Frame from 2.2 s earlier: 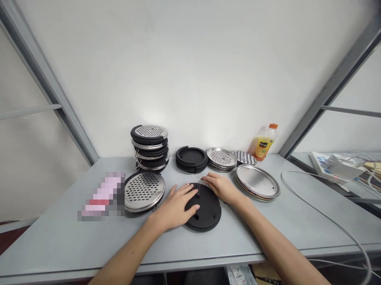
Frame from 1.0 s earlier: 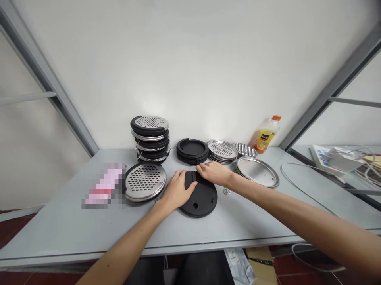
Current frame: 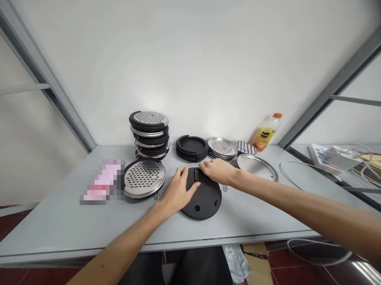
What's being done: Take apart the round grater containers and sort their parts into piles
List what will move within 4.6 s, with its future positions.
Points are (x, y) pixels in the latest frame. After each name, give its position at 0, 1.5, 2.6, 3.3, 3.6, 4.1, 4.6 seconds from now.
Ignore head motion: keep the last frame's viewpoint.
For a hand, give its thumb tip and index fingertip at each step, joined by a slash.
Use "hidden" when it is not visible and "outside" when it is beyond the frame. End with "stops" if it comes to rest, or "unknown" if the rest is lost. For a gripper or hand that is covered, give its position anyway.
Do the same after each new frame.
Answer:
round black plastic base: (200, 194) (192, 190) stops
small metal snap clip: (196, 165) (189, 165) (188, 167) (187, 167) stops
left hand: (197, 182)/(192, 169) (188, 178)/(184, 165) (194, 181)/(186, 166) (194, 183)/(187, 165) (193, 185)/(186, 165) (192, 182)/(185, 164) (190, 180)/(187, 163)
right hand: (207, 168)/(205, 169) (195, 171)/(190, 167) (193, 168)/(191, 175) (189, 173)/(188, 174) (188, 174)/(187, 172) (189, 171)/(185, 168) (192, 171)/(189, 171)

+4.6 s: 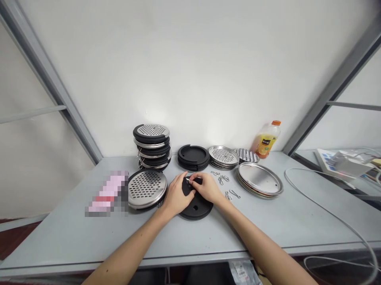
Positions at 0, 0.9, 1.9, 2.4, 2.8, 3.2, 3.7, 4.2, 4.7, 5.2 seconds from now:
round black plastic base: (194, 198) (192, 197) (196, 185) (188, 159) (194, 170) (208, 146) (205, 149) (199, 151) (195, 151) (194, 152)
small metal snap clip: (189, 180) (215, 172) hidden hidden hidden hidden hidden hidden hidden hidden
left hand: (192, 190)/(188, 173) (189, 186)/(189, 177) (179, 173)/(189, 171) (187, 174)/(188, 173) (183, 171)/(186, 178) (185, 174)/(193, 175) (198, 180)/(195, 166) (198, 174)/(187, 158) (199, 178)/(189, 159) (200, 179)/(193, 160)
right hand: (194, 180)/(190, 181) (217, 169)/(215, 169) (208, 176)/(205, 175) (200, 175)/(203, 180) (216, 159)/(209, 154) (223, 146)/(224, 143) (215, 146)/(218, 144) (207, 150)/(210, 146) (199, 159)/(207, 145) (199, 165)/(203, 153)

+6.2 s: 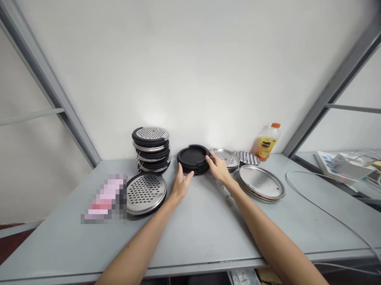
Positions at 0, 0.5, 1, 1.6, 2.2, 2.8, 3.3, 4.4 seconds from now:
round black plastic base: (144, 196) (144, 196) (144, 196) (145, 196) (179, 171) (190, 177) (198, 187) (192, 178)
round perforated steel grater container: (146, 193) (146, 193) (146, 193) (149, 194) (172, 156) (180, 171) (191, 191) (184, 181)
small metal snap clip: hidden hidden (161, 211) (161, 211) (166, 180) (173, 193) hidden hidden
right hand: (207, 156)/(204, 157) (210, 154)/(211, 151) (194, 169)/(189, 159) (190, 171)/(185, 165) (203, 163)/(189, 160) (199, 175)/(197, 166) (215, 196)/(196, 174) (204, 180)/(197, 170)

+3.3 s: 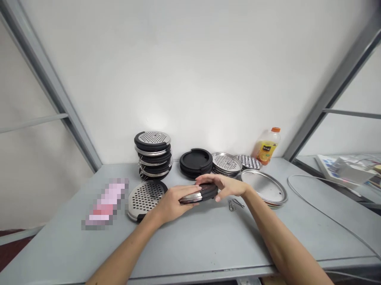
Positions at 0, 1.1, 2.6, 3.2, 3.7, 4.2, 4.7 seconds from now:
round black plastic base: (199, 192) (193, 182) (218, 162) (204, 207) (197, 189) (185, 176) (183, 176)
round perforated steel grater container: (193, 196) (186, 186) (195, 199) (192, 202) stops
small metal snap clip: hidden hidden (205, 163) (203, 212) (206, 194) (200, 177) (201, 178)
left hand: (196, 204)/(200, 188) (192, 191)/(192, 182) (201, 229)/(203, 192) (187, 196)/(184, 172) (178, 188)/(184, 184) (174, 184)/(181, 182) (179, 187)/(187, 183)
right hand: (216, 201)/(197, 179) (205, 184)/(198, 174) (235, 152)/(223, 149) (192, 177)/(187, 188) (208, 167)/(198, 169) (203, 179)/(201, 177) (203, 177)/(199, 175)

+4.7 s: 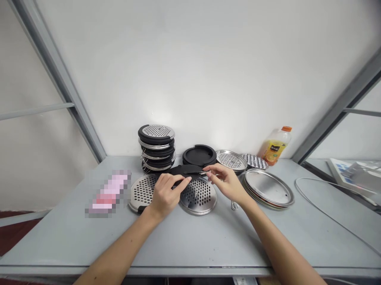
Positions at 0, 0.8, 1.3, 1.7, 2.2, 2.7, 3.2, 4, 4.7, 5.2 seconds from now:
round black plastic base: (186, 171) (186, 176) (189, 178) (190, 185) (190, 187) (189, 189) (196, 196) (192, 208) (198, 211) (200, 210)
small metal snap clip: (205, 174) (207, 176) (210, 178) (211, 180) (214, 182) (213, 183) (213, 180) (199, 179) stops
left hand: (182, 182)/(191, 178) (185, 185)/(195, 182) (187, 187)/(197, 185) (189, 198)/(200, 193) (196, 204)/(202, 189) (199, 204)/(200, 178) (193, 193)/(195, 175) (191, 183)/(191, 183) (194, 186)/(199, 185) (195, 187)/(200, 190)
right hand: (208, 174)/(203, 171) (205, 176)/(200, 172) (208, 179)/(208, 177) (213, 173)/(215, 174) (214, 177)/(211, 181) (212, 185)/(209, 185) (215, 181)/(210, 180) (209, 181)/(207, 183) (209, 181)/(203, 177) (210, 185)/(208, 186)

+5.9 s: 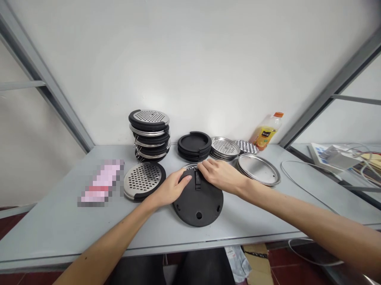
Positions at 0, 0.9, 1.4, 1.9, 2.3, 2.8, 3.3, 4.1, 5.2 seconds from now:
round black plastic base: (198, 196) (191, 188) (194, 188) (193, 187) (192, 186) (192, 184) (191, 187) (190, 190) (191, 191)
small metal snap clip: (197, 167) (189, 160) (191, 161) (190, 160) (188, 160) (188, 158) (186, 160) (183, 164) (188, 166)
left hand: (194, 175)/(194, 180) (183, 166)/(184, 154) (186, 168)/(189, 158) (185, 169)/(187, 157) (185, 168)/(186, 156) (184, 165)/(186, 157) (181, 164)/(185, 160) (178, 164)/(182, 164) (184, 168)/(188, 167)
right hand: (206, 169)/(204, 171) (196, 160)/(190, 157) (197, 160)/(192, 159) (198, 165)/(192, 158) (194, 170)/(191, 157) (196, 166)/(189, 156) (194, 170)/(188, 158) (190, 173)/(185, 161) (191, 168)/(185, 167)

